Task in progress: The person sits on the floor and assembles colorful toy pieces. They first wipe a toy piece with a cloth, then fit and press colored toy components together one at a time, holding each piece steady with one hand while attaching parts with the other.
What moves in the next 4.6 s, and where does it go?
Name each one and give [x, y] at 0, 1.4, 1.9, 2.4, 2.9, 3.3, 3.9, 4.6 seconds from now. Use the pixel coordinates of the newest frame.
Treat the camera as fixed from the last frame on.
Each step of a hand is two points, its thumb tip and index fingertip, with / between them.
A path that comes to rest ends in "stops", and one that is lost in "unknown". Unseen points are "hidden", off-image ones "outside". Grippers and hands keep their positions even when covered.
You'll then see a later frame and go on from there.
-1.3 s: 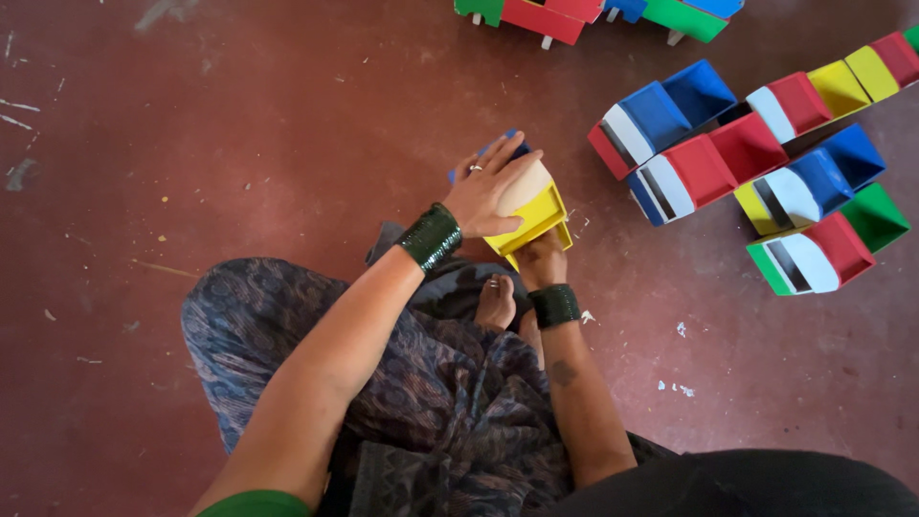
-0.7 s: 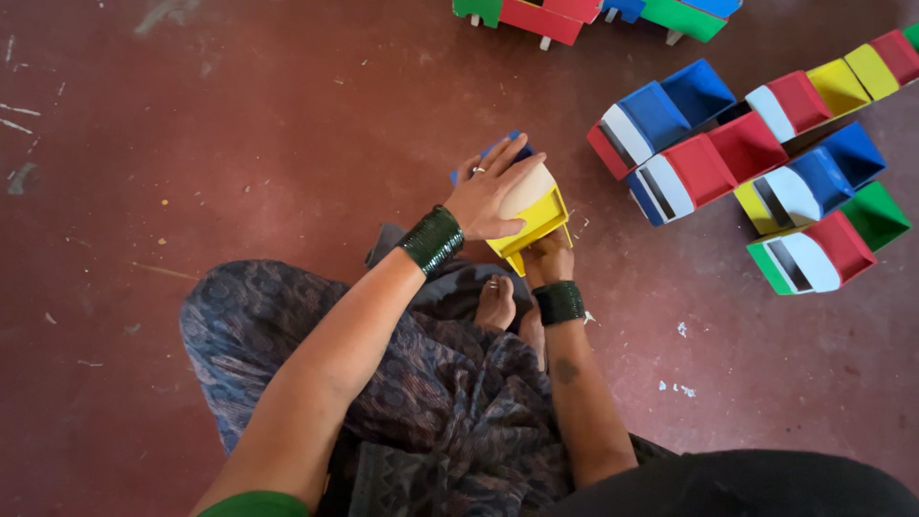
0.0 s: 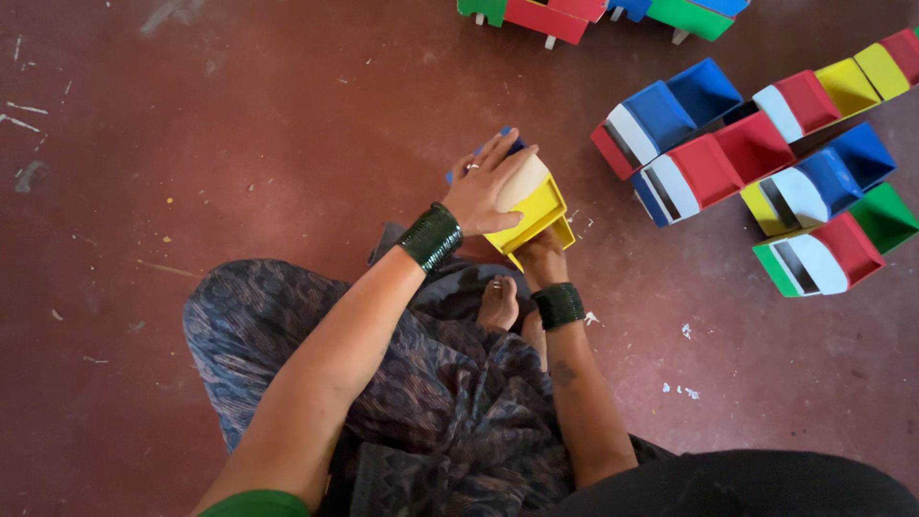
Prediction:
small beige cloth: hidden hidden hidden [527, 240] [548, 232] [533, 246] stops
left hand: [517, 220]/[531, 149] [527, 239]/[554, 170] [521, 231]/[545, 162] [502, 211]/[512, 140] [511, 217]/[525, 146] [514, 222]/[533, 151] [521, 228]/[545, 158] [518, 226]/[540, 155]
right hand: [524, 237]/[522, 203] [556, 215]/[546, 194] [502, 240]/[501, 221] [500, 273]/[505, 233] [527, 245]/[531, 207] [503, 255]/[502, 234] [503, 274]/[508, 248] [502, 270]/[508, 246]

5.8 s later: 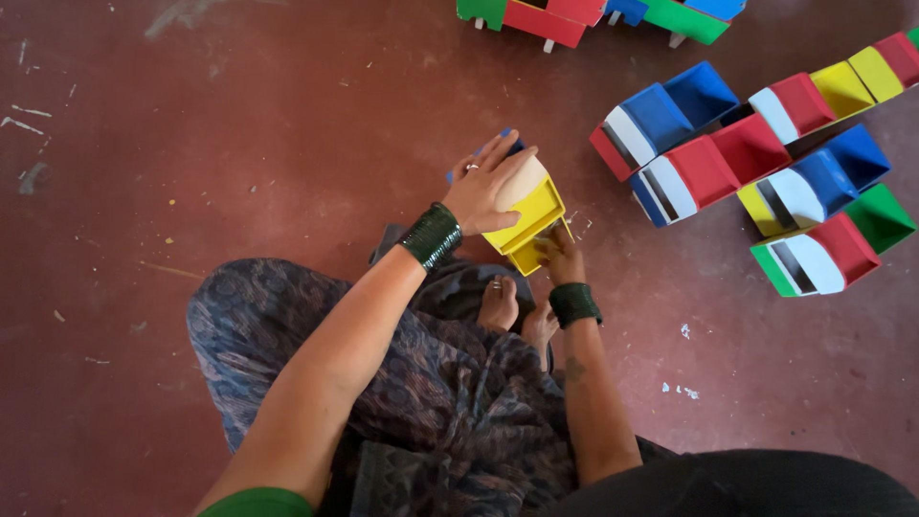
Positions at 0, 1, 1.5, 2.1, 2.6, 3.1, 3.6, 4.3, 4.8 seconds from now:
small beige cloth: [549, 234] [530, 250] [583, 228] [538, 210] [530, 202] [546, 209] [506, 229] [521, 233] [509, 247]
left hand: [515, 220]/[532, 150] [513, 218]/[526, 149] [513, 215]/[526, 147] [517, 217]/[528, 147] [511, 215]/[521, 144] [519, 216]/[525, 146] [520, 191]/[510, 140] stops
right hand: [534, 237]/[542, 210] [530, 236]/[534, 223] [607, 218]/[610, 197] [542, 228]/[548, 215] [524, 227]/[524, 195] [539, 222]/[551, 203] [504, 241]/[512, 234] [527, 229]/[526, 218] [508, 249]/[507, 239]

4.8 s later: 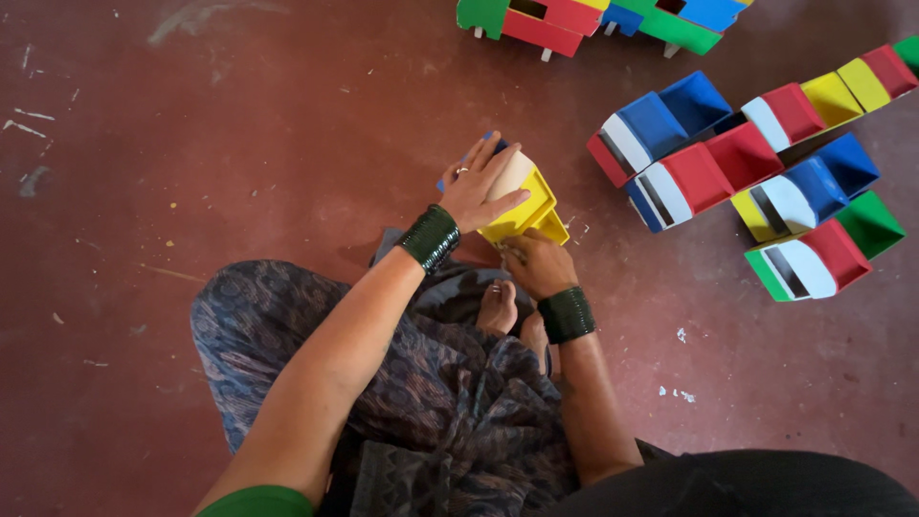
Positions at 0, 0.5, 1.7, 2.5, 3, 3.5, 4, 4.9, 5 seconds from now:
wooden toy truck with yellow bed and red-blue sides: [507, 198] [505, 199] [509, 205] [510, 201] [515, 198] [511, 215] stops
small beige cloth: [507, 251] [507, 254] [558, 215] [526, 224] [514, 252] [583, 218] [558, 224] [561, 254] [562, 252]
left hand: [524, 198]/[513, 147] [524, 198]/[513, 148] [530, 198]/[523, 155] [528, 197]/[521, 153] [527, 195]/[521, 152] [532, 199]/[528, 170] [527, 198]/[530, 164] [520, 199]/[498, 146] [513, 197]/[486, 147]
right hand: [506, 254]/[505, 244] [506, 252]/[505, 243] [558, 215]/[565, 205] [529, 228]/[526, 215] [520, 251]/[513, 243] [594, 209]/[593, 208] [550, 217]/[549, 212] [562, 238]/[550, 253] [560, 237]/[549, 251]

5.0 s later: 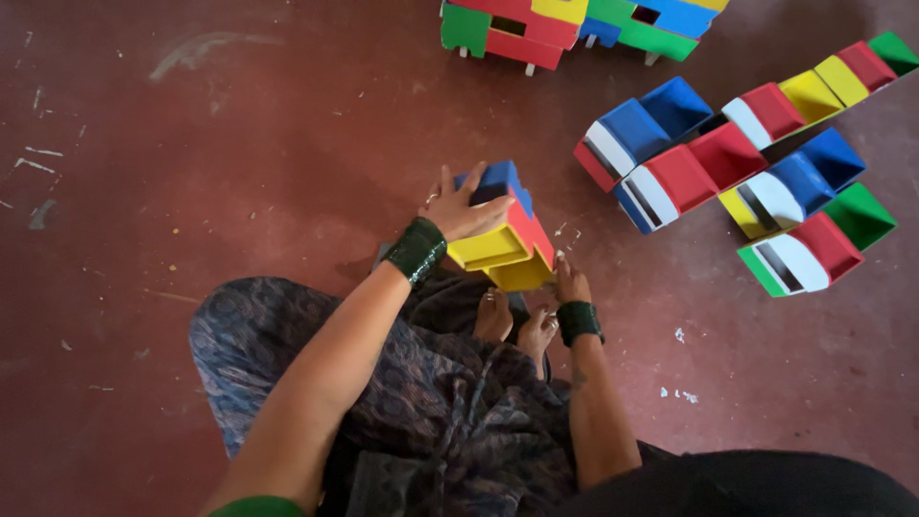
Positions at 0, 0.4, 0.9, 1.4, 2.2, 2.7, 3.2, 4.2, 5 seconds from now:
small beige cloth: [560, 260] [559, 259] [553, 242] [549, 233] [555, 241] [548, 238] [536, 225] [544, 231] [545, 234]
left hand: [507, 208]/[478, 161] [501, 206]/[489, 162] [490, 191]/[487, 161] [507, 203]/[504, 168] [498, 194]/[494, 163] [495, 191]/[493, 161] [512, 204]/[510, 170] [520, 204]/[517, 168] [521, 206]/[520, 170]
right hand: [557, 245]/[547, 260] [553, 242]/[544, 256] [546, 236]/[550, 235] [546, 229]/[550, 226] [552, 235]/[556, 235] [543, 227]/[547, 228] [526, 225]/[528, 218] [532, 227]/[537, 221] [531, 225]/[536, 221]

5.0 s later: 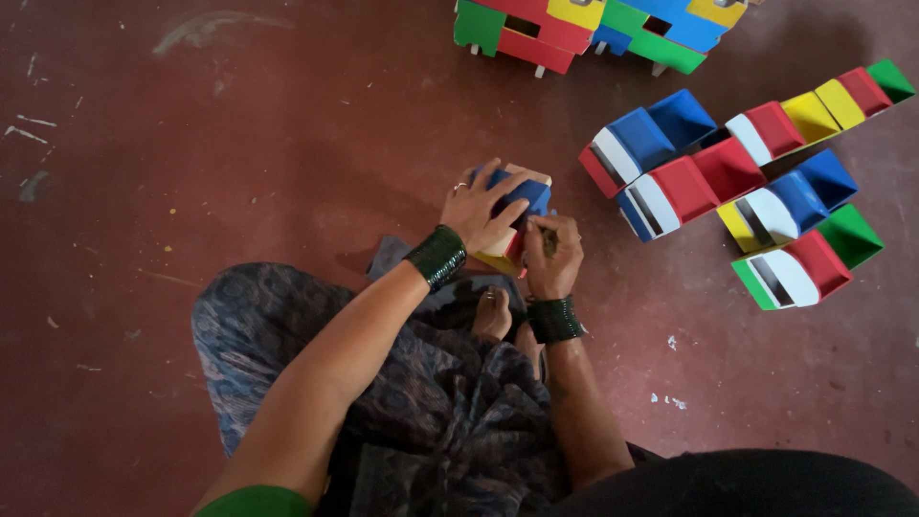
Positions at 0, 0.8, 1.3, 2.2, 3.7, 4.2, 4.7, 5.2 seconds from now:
wooden toy truck with yellow bed and red-blue sides: [507, 218] [502, 215] [494, 212] [503, 217] [505, 220] [497, 221] [493, 222] [468, 221]
small beige cloth: [544, 236] [523, 244] [522, 243] [540, 229] [550, 238] [553, 256] [559, 270] hidden
left hand: [522, 207]/[523, 171] [511, 196]/[509, 164] [493, 183]/[490, 153] [517, 205]/[516, 171] [515, 209]/[513, 173] [493, 200]/[491, 169] [479, 186]/[481, 162] [469, 174]/[442, 132]
right hand: [532, 226]/[536, 223] [508, 234]/[513, 229] [514, 241]/[514, 236] [530, 222]/[533, 218] [552, 225]/[555, 227] [555, 240]/[562, 242] [558, 253]/[559, 254] [522, 263]/[517, 260]

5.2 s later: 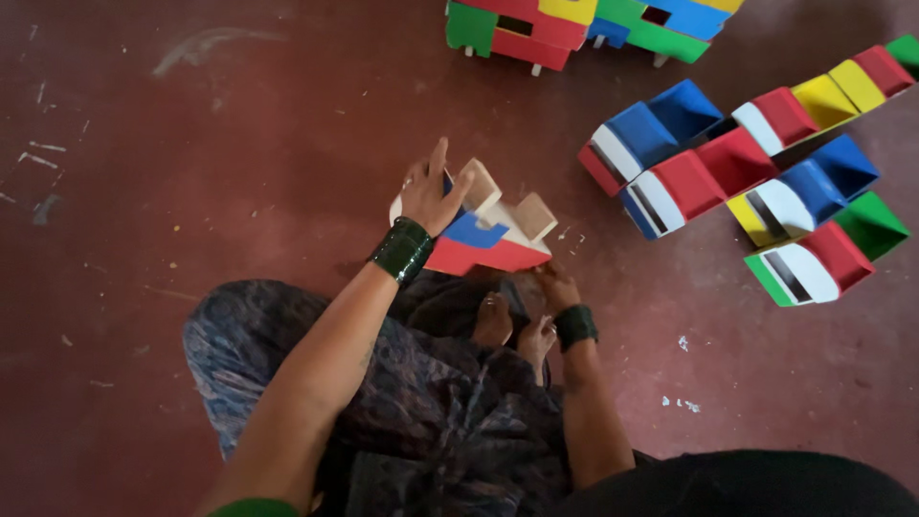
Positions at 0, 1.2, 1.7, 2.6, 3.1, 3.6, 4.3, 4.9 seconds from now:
wooden toy truck with yellow bed and red-blue sides: [471, 224] [489, 229] [496, 228] [492, 218] [503, 225] [504, 225] [505, 230] [499, 224]
small beige cloth: hidden hidden [579, 242] [573, 248] [573, 259] [592, 224] [560, 210] [557, 230]
left hand: [470, 177]/[441, 136] [496, 228]/[519, 169] [498, 208]/[523, 165] [501, 200]/[485, 153] [506, 198]/[517, 164] [510, 203]/[523, 169] [526, 215]/[540, 178] [506, 202]/[519, 168]
right hand: [528, 264]/[523, 262] [526, 270]/[534, 262] [596, 220]/[592, 208] [559, 239]/[560, 228] [559, 256]/[568, 236] [587, 229]/[592, 207] [559, 215]/[567, 194] [545, 223]/[550, 220]

